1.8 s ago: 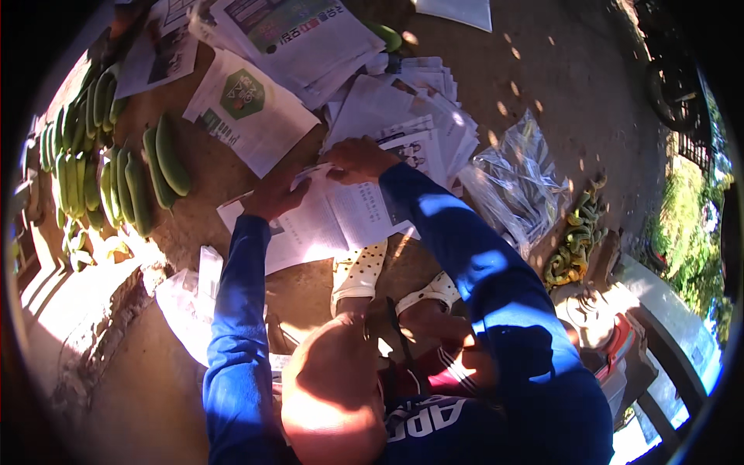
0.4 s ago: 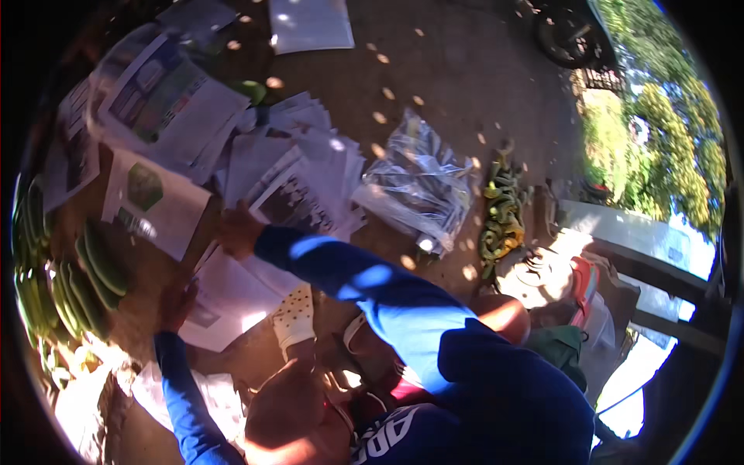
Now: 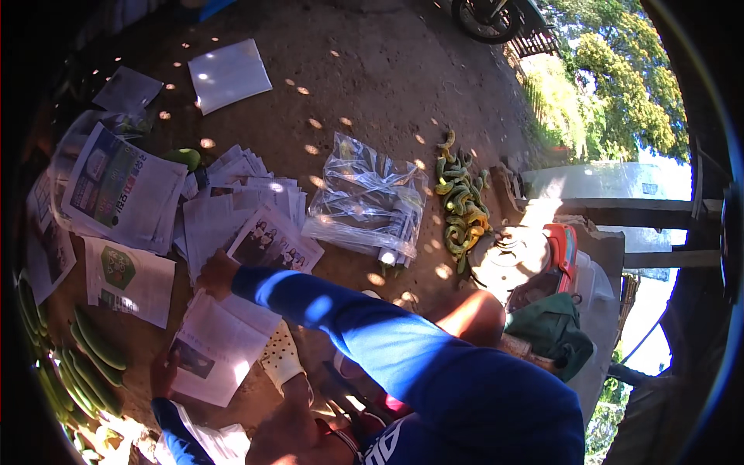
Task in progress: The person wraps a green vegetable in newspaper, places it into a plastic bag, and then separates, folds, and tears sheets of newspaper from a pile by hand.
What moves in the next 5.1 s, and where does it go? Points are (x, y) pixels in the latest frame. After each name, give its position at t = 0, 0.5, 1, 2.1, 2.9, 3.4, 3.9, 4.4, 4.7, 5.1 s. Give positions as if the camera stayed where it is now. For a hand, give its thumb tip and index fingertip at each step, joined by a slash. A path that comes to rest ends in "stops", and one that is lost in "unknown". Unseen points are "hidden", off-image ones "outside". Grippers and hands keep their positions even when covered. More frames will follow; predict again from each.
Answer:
newspaper section with headlines and colour ads: (219, 346) (217, 324) (214, 322) (218, 334) (224, 332) (207, 327) (212, 342) (215, 339) stops
newspaper section with group photo: (270, 250) (282, 268) (281, 270) (290, 275) (305, 292) (294, 303) (285, 294) (278, 282) stops
left hand: (175, 353)/(173, 347) (171, 346)/(176, 335) (168, 346)/(173, 337) (188, 368)/(192, 356) (194, 364)/(186, 353) (179, 359)/(181, 358) (187, 374)/(184, 363) (187, 367)/(191, 358) stops
right hand: (209, 295)/(207, 286) (234, 265)/(235, 251) (240, 270)/(237, 251) (242, 268)/(230, 250) (262, 268)/(256, 260) (262, 265)/(254, 252) (249, 275)/(243, 265) (242, 269)/(237, 261) stops

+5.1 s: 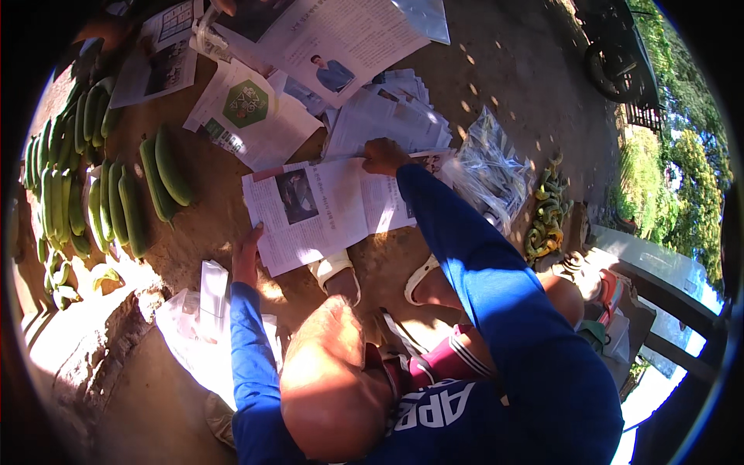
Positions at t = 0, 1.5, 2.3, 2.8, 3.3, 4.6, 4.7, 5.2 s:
newspaper section with headlines and colour ads: (309, 212) (337, 213) (341, 217) (334, 222) (329, 227) (322, 214) (320, 209) (314, 215)
newspaper section with group photo: (401, 192) (427, 194) (433, 186) (419, 195) (415, 197) (393, 170) (395, 152) (395, 152)
left hand: (258, 230)/(264, 227) (364, 167)/(360, 166) (342, 172)/(337, 174) (342, 170)/(338, 175) (343, 175)/(335, 178) (318, 164)/(313, 161) (309, 165)/(304, 159) (296, 173)/(291, 172)
right hand: (368, 165)/(370, 159) (374, 169)/(372, 166) (359, 177)/(364, 176) (353, 182)/(359, 177) (355, 180)/(363, 177) (347, 154)/(350, 150) (349, 152)/(348, 142) (345, 175)/(340, 147)

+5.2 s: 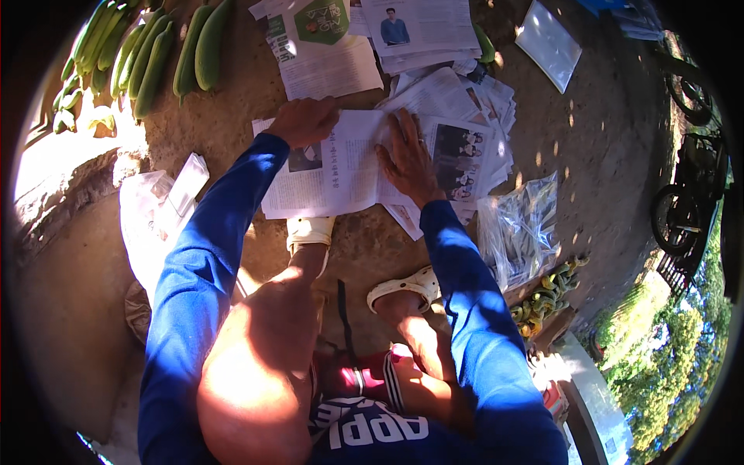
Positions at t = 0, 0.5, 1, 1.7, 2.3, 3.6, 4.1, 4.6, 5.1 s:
newspaper section with headlines and colour ads: (325, 169) (328, 175) (334, 183) (321, 168) (327, 179) (320, 189) (316, 186) stops
left hand: (334, 117)/(329, 113) (294, 131)/(287, 139) (295, 144)/(287, 154) (288, 118)/(273, 132) (287, 139)/(275, 151) (269, 163)/(268, 168) (255, 176)/(276, 171) (265, 189)/(277, 187) (271, 205)/(268, 205)

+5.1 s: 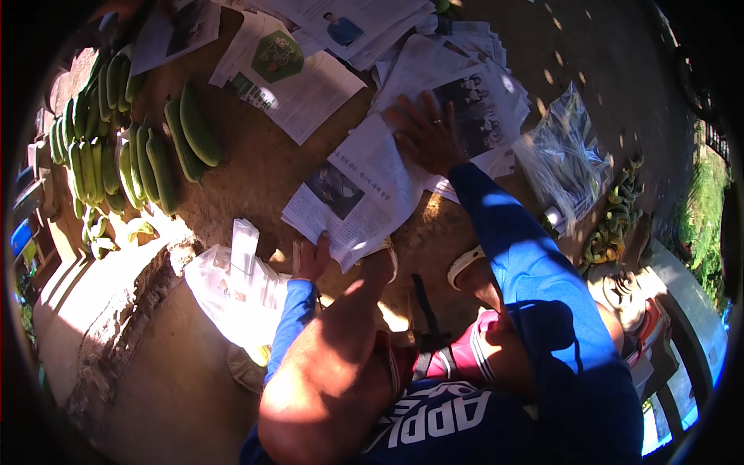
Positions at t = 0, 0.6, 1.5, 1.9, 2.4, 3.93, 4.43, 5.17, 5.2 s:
newspaper section with headlines and colour ads: (355, 193) (360, 196) (360, 202) (359, 209) (356, 212) (435, 131) (423, 146) (420, 139) (421, 137)
left hand: (324, 233)/(322, 234) (331, 249)/(331, 237) (335, 257)/(338, 245) (340, 268)/(341, 250) (326, 271)/(328, 255) (421, 209)/(409, 200) (418, 212)/(421, 196) (434, 181)/(427, 168) (435, 182)/(427, 168)
right hand: (401, 137)/(393, 114) (401, 137)/(392, 114) (399, 137)/(393, 112) (398, 137)/(394, 113) (400, 134)/(396, 110) (485, 151)/(464, 178) (465, 166)/(453, 170) (457, 170)/(440, 174) (454, 169)/(438, 174)

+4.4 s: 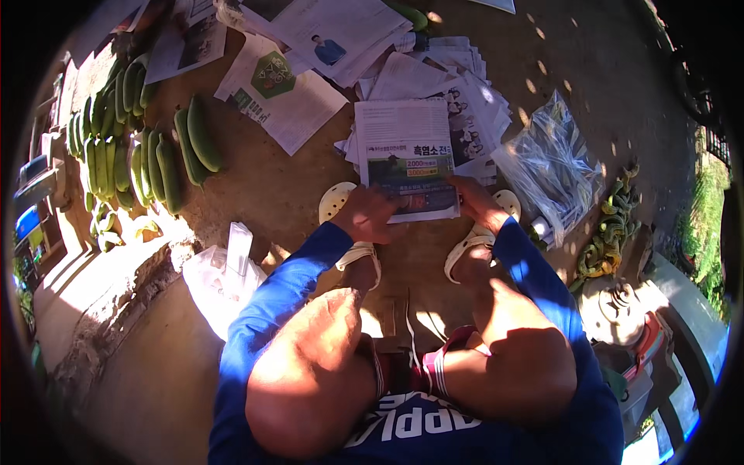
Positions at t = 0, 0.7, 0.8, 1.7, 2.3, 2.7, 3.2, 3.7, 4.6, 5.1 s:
newspaper section with headlines and colour ads: (406, 158) (402, 150) (403, 148) (398, 152) (398, 153) (397, 151) (397, 152) (396, 152) (367, 184) (366, 182)
left hand: (398, 220)/(402, 205) (411, 189)/(406, 178) (412, 189)/(406, 178) (401, 188)/(405, 177) (402, 186)/(404, 190) (405, 189)/(405, 185) (403, 194)/(398, 197) (397, 193)/(398, 193) (283, 262)/(281, 256) (340, 210)/(336, 197)
right hand: (448, 177)/(438, 182) (433, 178)/(418, 183) (430, 177)/(415, 183) (417, 173)/(401, 189) (415, 172)/(403, 189) (415, 174)/(407, 190) (413, 187)/(401, 189) (410, 186)/(400, 189) (459, 194)/(452, 191) (452, 201)/(440, 198)

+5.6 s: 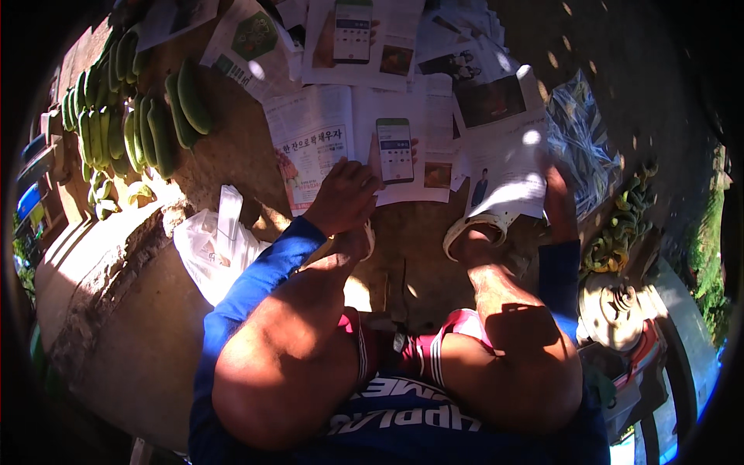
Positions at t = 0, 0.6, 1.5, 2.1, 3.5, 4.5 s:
single newspaper sheet with dark photo: (502, 145) (419, 139) (387, 149) (384, 152) (380, 145) (379, 151)
left hand: (372, 201)/(377, 188) (388, 162)/(392, 156) (380, 155)/(388, 162) (378, 155)/(389, 166) (373, 171)/(377, 162) (363, 177)/(375, 171)
right hand: (538, 157)/(529, 152) (422, 168)/(421, 170) (389, 176)/(394, 168) (393, 171)/(392, 175) (379, 162)/(388, 172) (377, 171)/(387, 175)

